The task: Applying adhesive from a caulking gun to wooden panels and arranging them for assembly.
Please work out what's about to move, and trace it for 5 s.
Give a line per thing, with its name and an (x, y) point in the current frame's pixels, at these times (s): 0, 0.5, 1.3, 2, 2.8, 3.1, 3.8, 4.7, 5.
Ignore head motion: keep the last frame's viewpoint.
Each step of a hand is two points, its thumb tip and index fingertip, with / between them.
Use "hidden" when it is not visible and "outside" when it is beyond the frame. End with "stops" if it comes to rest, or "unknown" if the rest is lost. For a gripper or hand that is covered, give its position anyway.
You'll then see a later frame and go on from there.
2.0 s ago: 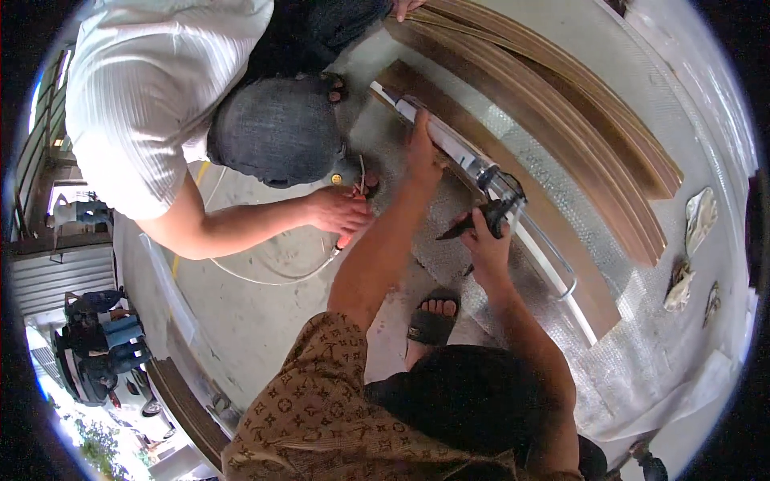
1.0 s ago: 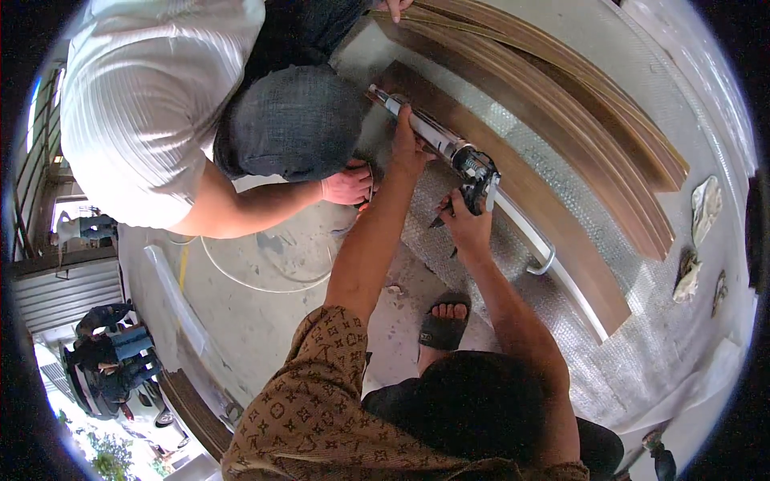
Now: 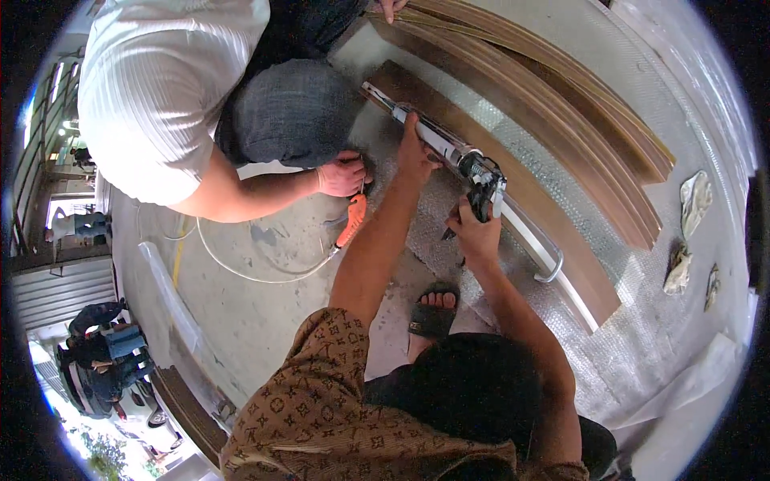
caulking gun: (455, 153) (472, 165) (515, 206) (566, 269) (595, 340) (602, 361) (607, 407) (607, 436) outside
left hand: (413, 115)/(430, 119) (429, 127)/(441, 134) (466, 163)/(472, 166) (521, 221)/(525, 229) (572, 291)/(563, 302) (584, 312)/(569, 322) (607, 352)/(595, 369) (611, 388)/(602, 404) (562, 411)/(552, 400)
right hand: (462, 201)/(463, 204) (483, 222)/(485, 226) (530, 264)/(534, 269) (576, 328)/(579, 329) (595, 392)/(599, 390) (598, 409)/(598, 408) (598, 451)/(596, 450) outside/(592, 475) outside

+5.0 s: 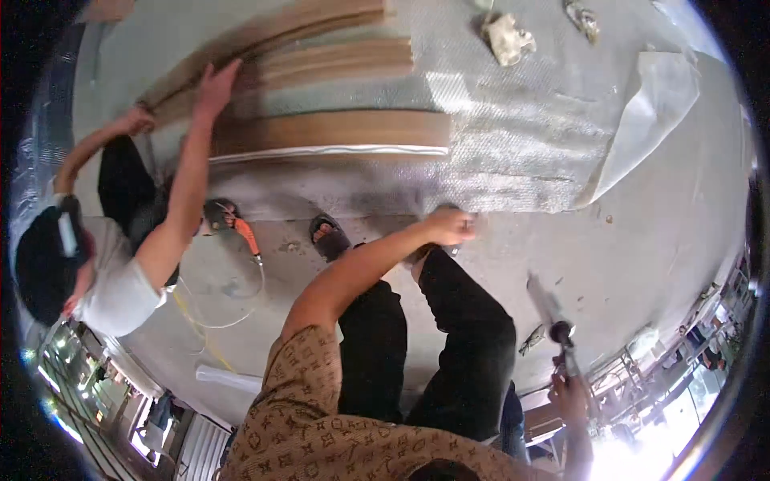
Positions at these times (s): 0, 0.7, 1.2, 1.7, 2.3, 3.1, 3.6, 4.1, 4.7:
caulking gun: (555, 320) (647, 297) (657, 22) outside outside outside outside (593, 7) (593, 7)
wooden panel: hidden (256, 95) (256, 95) (292, 86) (298, 80) (379, 105) (397, 92) (406, 65) (361, 77)
left hand: (474, 237)/(467, 230) (479, 341)/(488, 346) (416, 115)/(412, 125) (365, 79)/(363, 81) (372, 78)/(369, 90) (460, 106)/(450, 117) (471, 112)/(457, 125) (461, 123)/(443, 129) (483, 82)/(455, 100)
right hand: (556, 380)/(561, 370) (653, 338)/(652, 338) (713, 92)/(697, 73) (608, 15)/(595, 10) (600, 2)/outside outside (607, 20)/(596, 16) (603, 15)/(606, 18) (469, 58)/(455, 46)

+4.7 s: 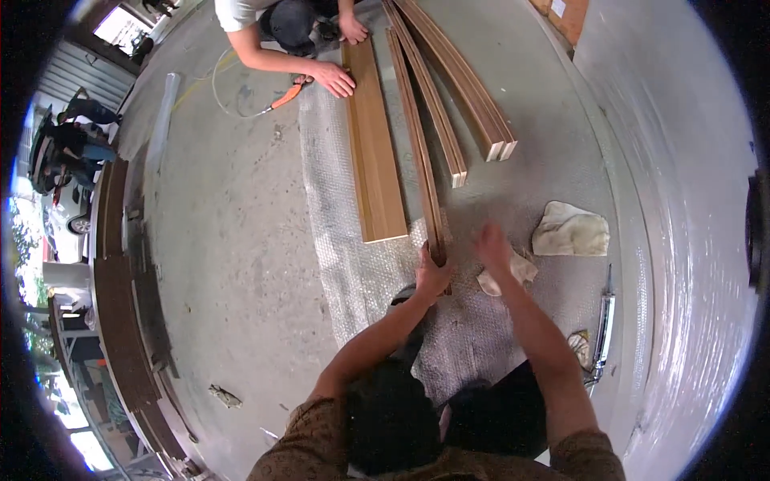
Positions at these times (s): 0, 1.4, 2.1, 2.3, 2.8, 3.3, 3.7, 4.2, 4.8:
wooden panel: (416, 138) (420, 136) (404, 148) (403, 141) (410, 141) (408, 130) (412, 128) (419, 121) (439, 100)
wooden panel: (469, 72) (485, 74) (518, 107) (520, 90) (521, 73) stops
wooden panel: (456, 79) (456, 79) (456, 79) (456, 79) (456, 79) (461, 86) (469, 81) (504, 117) (528, 95)
left hand: (452, 259)/(426, 238) (439, 281)/(416, 258) (430, 288)/(414, 278) (435, 280)/(418, 269) (432, 284)/(407, 271) (444, 275)/(418, 254) (445, 277)/(418, 255) (465, 315)/(472, 307) (470, 240)/(456, 229)
right hand: (470, 237)/(479, 224) (512, 130)/(515, 127) (560, 187)/(564, 182) (563, 160)/(566, 164) (499, 155)/(509, 135) (507, 144)/(513, 136) (521, 138)/(519, 138) (388, 176)/(404, 168) (412, 91)/(417, 125)

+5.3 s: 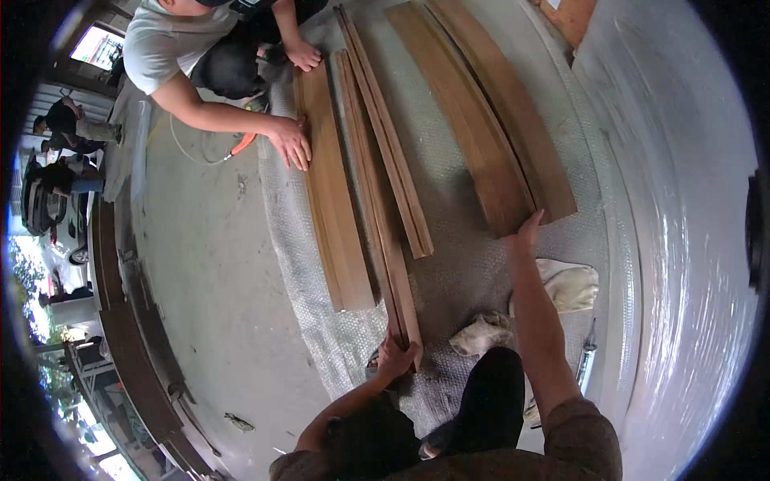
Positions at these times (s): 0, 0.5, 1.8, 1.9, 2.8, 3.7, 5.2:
wooden panel: (378, 204) (374, 197) (367, 199) (370, 197) (370, 201) (403, 261) (405, 278)
wooden panel: (387, 135) (381, 131) (399, 134) (408, 129) (418, 136) stops
left hand: (415, 346)/(390, 327) (415, 347)/(389, 324) (411, 347)/(384, 320) (414, 347)/(387, 321) (418, 344)/(392, 320) (387, 271)/(403, 267) (437, 310)/(395, 283)
right hand: (535, 208)/(525, 206) (407, 249)/(422, 218) (442, 224)/(449, 212) (450, 221)/(455, 208) (406, 365)/(415, 342) (426, 392)/(443, 372) (442, 405)/(464, 399)

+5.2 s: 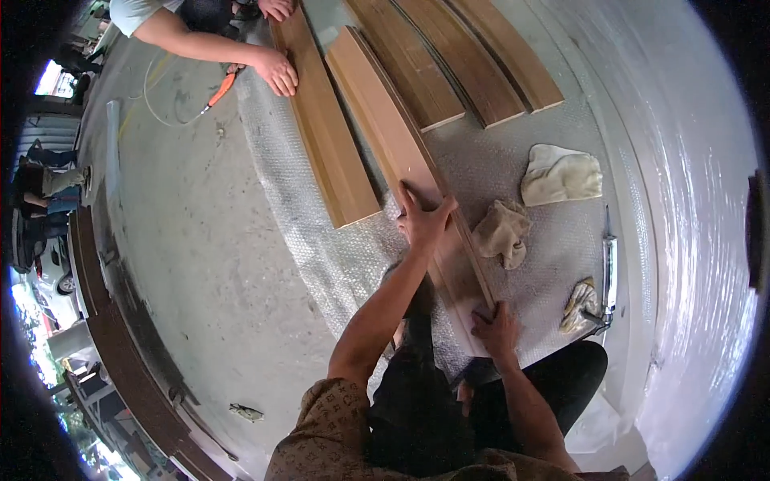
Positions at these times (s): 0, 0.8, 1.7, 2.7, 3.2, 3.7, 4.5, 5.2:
wooden panel: (413, 174) (409, 160) (375, 106) (380, 116) (351, 73) stops
thin wooden trim strip: hidden hidden hidden (359, 124) (319, 92) (505, 164) (579, 175) (591, 157)
left hand: (452, 201)/(402, 184) (448, 183)/(392, 168) (380, 98)/(338, 93) (418, 222)/(414, 203) (320, 173)/(325, 153) (423, 272)/(427, 258) (434, 129)/(436, 107) (496, 138)/(514, 146)
right hand: (475, 319)/(498, 308) (470, 295)/(485, 283) (423, 185)/(423, 178) (450, 234)/(441, 208) (369, 139)/(341, 158) (516, 203)/(517, 179) (552, 302)/(555, 299) (611, 352)/(612, 362)

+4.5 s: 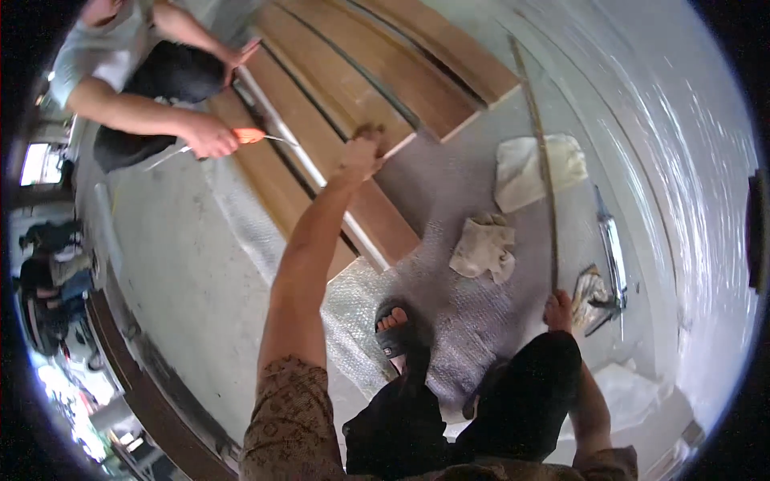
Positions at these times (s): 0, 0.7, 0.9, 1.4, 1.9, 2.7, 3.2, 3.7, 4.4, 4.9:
thin wooden trim strip: (545, 162) (540, 163) (327, 133) (306, 147) (298, 140) (303, 152) (301, 143) stops
thin wooden trim strip: hidden hidden hidden hidden hidden (315, 101) (296, 76) (317, 47) (329, 82) (324, 82)
left hand: (380, 160)/(377, 136) (425, 171)/(454, 167) (376, 133)/(392, 135) (319, 138)/(327, 143) (354, 180)/(331, 177) (361, 174)/(351, 151) (372, 177)/(355, 147) (375, 176)/(360, 145) (370, 183)/(358, 153) unknown
right hand: (549, 297)/(553, 292) (608, 355)/(612, 364) (518, 296)/(521, 289) (401, 236)/(401, 224) (384, 226)/(386, 207) (373, 151)/(354, 132) (341, 93)/(321, 85) (406, 98)/(410, 99) (404, 148)/(405, 146) (389, 149)/(392, 150)

